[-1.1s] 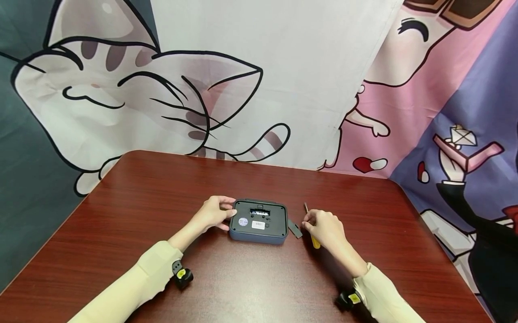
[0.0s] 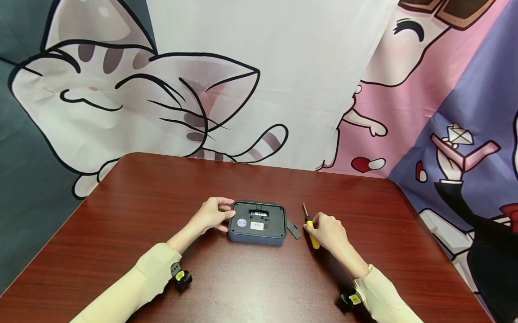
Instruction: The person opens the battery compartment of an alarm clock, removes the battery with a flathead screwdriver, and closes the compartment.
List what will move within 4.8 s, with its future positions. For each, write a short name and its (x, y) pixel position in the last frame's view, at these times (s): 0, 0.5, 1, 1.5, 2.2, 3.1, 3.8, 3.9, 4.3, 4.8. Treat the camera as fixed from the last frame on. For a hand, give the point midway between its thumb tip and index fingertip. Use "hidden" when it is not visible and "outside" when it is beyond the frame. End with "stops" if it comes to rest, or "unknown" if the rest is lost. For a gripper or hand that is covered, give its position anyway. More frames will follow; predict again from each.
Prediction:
yellow-handled flathead screwdriver: (311, 227) (310, 225) (309, 221) (308, 222) (305, 220) (300, 218) (296, 216) (295, 215) (290, 211) (281, 208)
right hand: (309, 228) (310, 226) (309, 223) (308, 224) (304, 222) (298, 221) (293, 218) (292, 217) (289, 212) (289, 207)

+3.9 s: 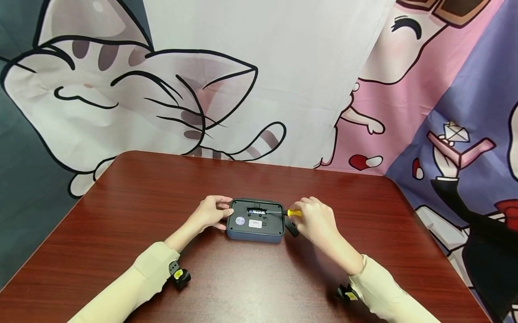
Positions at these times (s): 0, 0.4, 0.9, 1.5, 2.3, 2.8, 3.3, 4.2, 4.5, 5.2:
yellow-handled flathead screwdriver: (293, 213) (289, 209) (280, 206) hidden hidden hidden hidden (270, 206) (278, 203) (283, 203)
right hand: (290, 215) (287, 210) (287, 205) (267, 195) (257, 198) (260, 201) (261, 200) (277, 204) (284, 204) (286, 204)

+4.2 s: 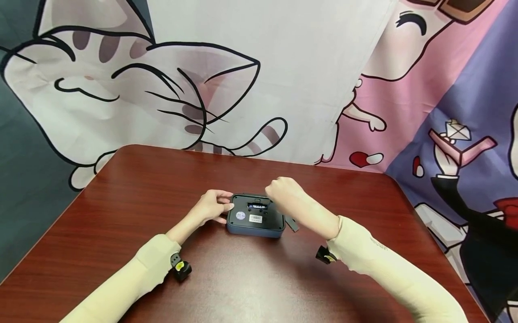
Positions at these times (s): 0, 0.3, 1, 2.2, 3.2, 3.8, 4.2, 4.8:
yellow-handled flathead screwdriver: (271, 202) (279, 199) (284, 199) hidden (283, 200) (289, 203) stops

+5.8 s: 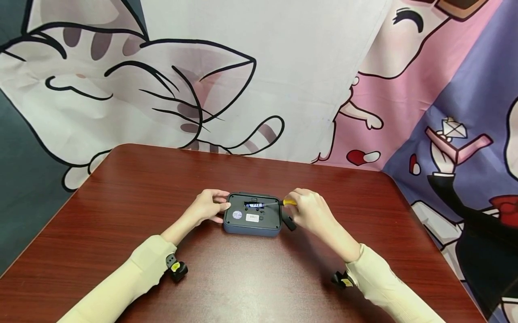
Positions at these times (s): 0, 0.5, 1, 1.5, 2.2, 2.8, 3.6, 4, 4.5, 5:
yellow-handled flathead screwdriver: (287, 203) (289, 199) (290, 200) (291, 202) (294, 205) (301, 207) (306, 213) stops
right hand: (285, 204) (290, 199) (293, 199) (292, 203) (292, 207) (298, 209) (304, 216) stops

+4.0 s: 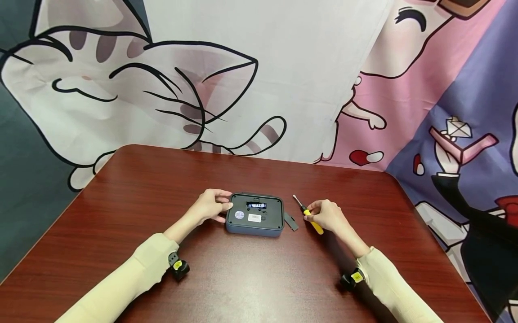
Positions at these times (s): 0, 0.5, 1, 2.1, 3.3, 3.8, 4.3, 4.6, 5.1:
right hand: (306, 216) (306, 216) (307, 215) (287, 205) (264, 206) stops

